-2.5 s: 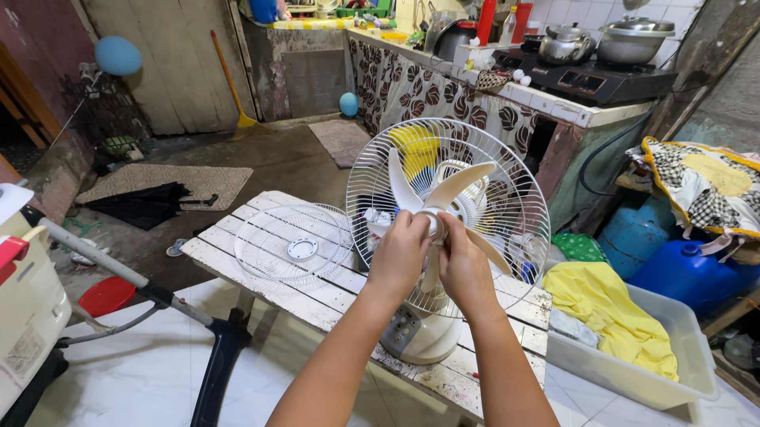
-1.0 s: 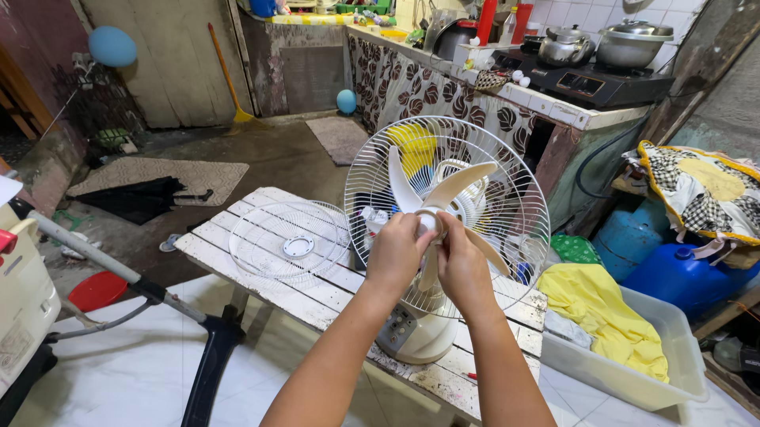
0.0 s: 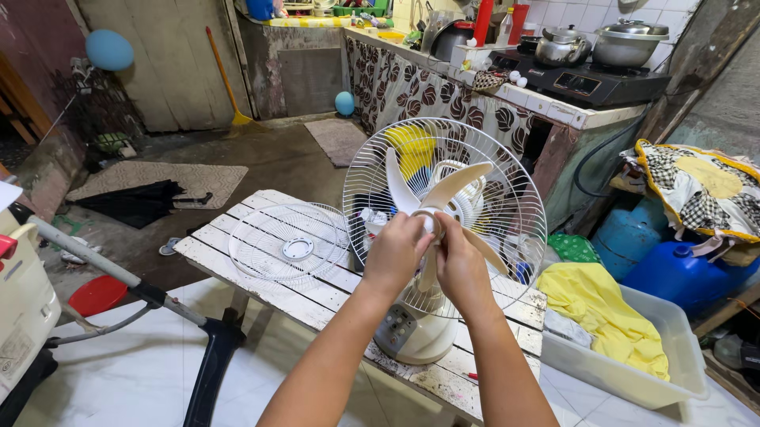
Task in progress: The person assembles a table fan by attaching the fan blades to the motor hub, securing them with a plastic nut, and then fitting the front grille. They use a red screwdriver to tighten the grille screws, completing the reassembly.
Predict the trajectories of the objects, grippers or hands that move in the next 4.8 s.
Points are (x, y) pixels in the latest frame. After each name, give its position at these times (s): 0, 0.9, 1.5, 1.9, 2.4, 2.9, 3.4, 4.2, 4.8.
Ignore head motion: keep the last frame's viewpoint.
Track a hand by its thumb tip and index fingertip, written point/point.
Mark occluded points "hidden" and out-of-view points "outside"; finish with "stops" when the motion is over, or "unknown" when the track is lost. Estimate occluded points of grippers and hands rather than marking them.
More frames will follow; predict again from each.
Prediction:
left hand: (431, 234)/(422, 227) (433, 234)/(413, 224) (435, 226)/(420, 237) (434, 237)/(411, 225) (433, 227)/(414, 224) (432, 229)/(413, 224) (421, 216)/(408, 224) (432, 220)/(410, 224) (425, 210)/(422, 232)
right hand: (436, 244)/(440, 214) (436, 244)/(440, 213) (436, 239)/(441, 215) (436, 243)/(441, 213) (435, 243)/(439, 215) (437, 244)/(439, 214) (434, 241)/(437, 212) (453, 257)/(466, 260) (423, 271)/(428, 274)

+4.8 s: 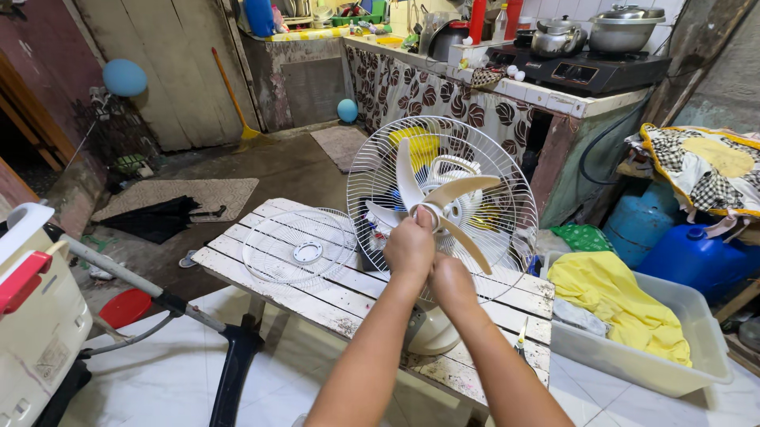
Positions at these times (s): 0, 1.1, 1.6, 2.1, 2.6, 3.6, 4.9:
white wire front grille: (303, 248) (303, 248) (303, 248) (301, 252) (262, 233) (370, 337) (321, 241)
white plastic grille rim ring: (305, 244) (305, 244) (305, 244) (305, 244) (305, 244) (305, 244) (261, 235)
left hand: (423, 209)/(422, 231) (423, 214)/(423, 233) (387, 233)/(389, 247) (320, 286)/(319, 277) (289, 288)/(293, 279) outside/(262, 424) (276, 273)/(273, 256)
right hand: (425, 268)/(430, 271) (454, 248)/(463, 252) (454, 251)/(459, 250) (427, 295)/(421, 283) (382, 325)/(376, 316) (515, 373)/(482, 359) (411, 229)/(399, 240)

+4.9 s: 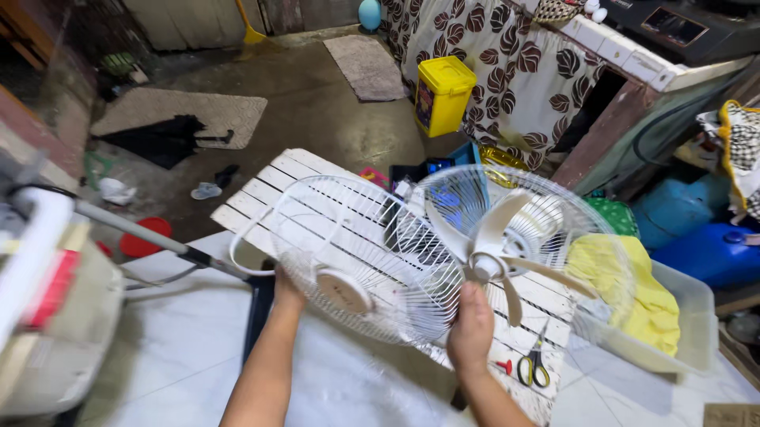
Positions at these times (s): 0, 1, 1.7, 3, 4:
white wire front grille: (362, 270) outside (548, 144) (601, 166) (586, 253)
white plastic grille rim ring: (289, 228) (249, 128) (483, 212) (521, 190) (540, 221)
left hand: (306, 267)/(301, 249) (99, 165)/(113, 145) (300, 227)/(309, 211) (256, 215)/(300, 184) (261, 165)/(293, 168)
right hand: (468, 288)/(453, 295) outside outside/(728, 280) (746, 271)/(696, 298) outside

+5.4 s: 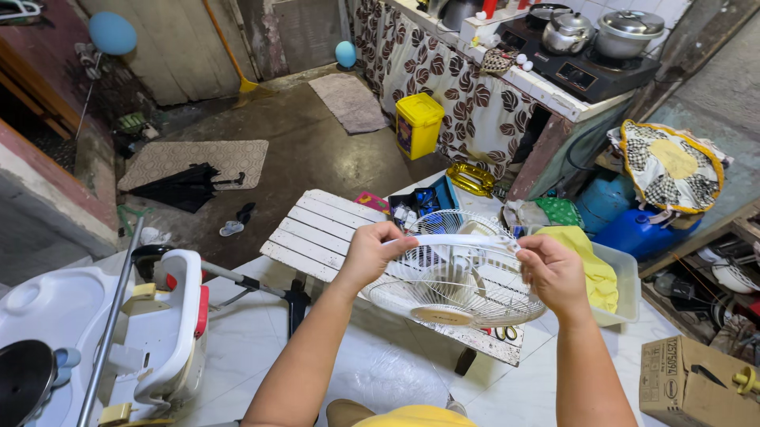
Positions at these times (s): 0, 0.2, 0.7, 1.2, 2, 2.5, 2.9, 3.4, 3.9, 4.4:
white wire front grille: (454, 291) (447, 288) (456, 284) (459, 281) (455, 286) (467, 297) (469, 319) (476, 296) (466, 272) (474, 273)
white plastic grille rim ring: (457, 267) (452, 263) (460, 261) (462, 264) (459, 266) (466, 289) (465, 312) (476, 289) (469, 263) (478, 266)
left hand: (413, 243)/(405, 248) (395, 237)/(387, 242) (405, 246)/(413, 228) (409, 245)/(413, 234) (462, 240)/(443, 235) (463, 274)/(448, 261) (466, 303)/(451, 285) (472, 267)/(456, 258) (487, 226)/(480, 213) (504, 229)/(496, 216)
right hand: (521, 252)/(518, 248) (526, 261)/(520, 248) (527, 263)/(517, 244) (528, 277)/(520, 254) (507, 264)/(504, 248) (524, 319)/(512, 306) (493, 334)/(485, 318) (497, 311)/(487, 300) (465, 315)/(464, 305) (466, 307)/(467, 299)

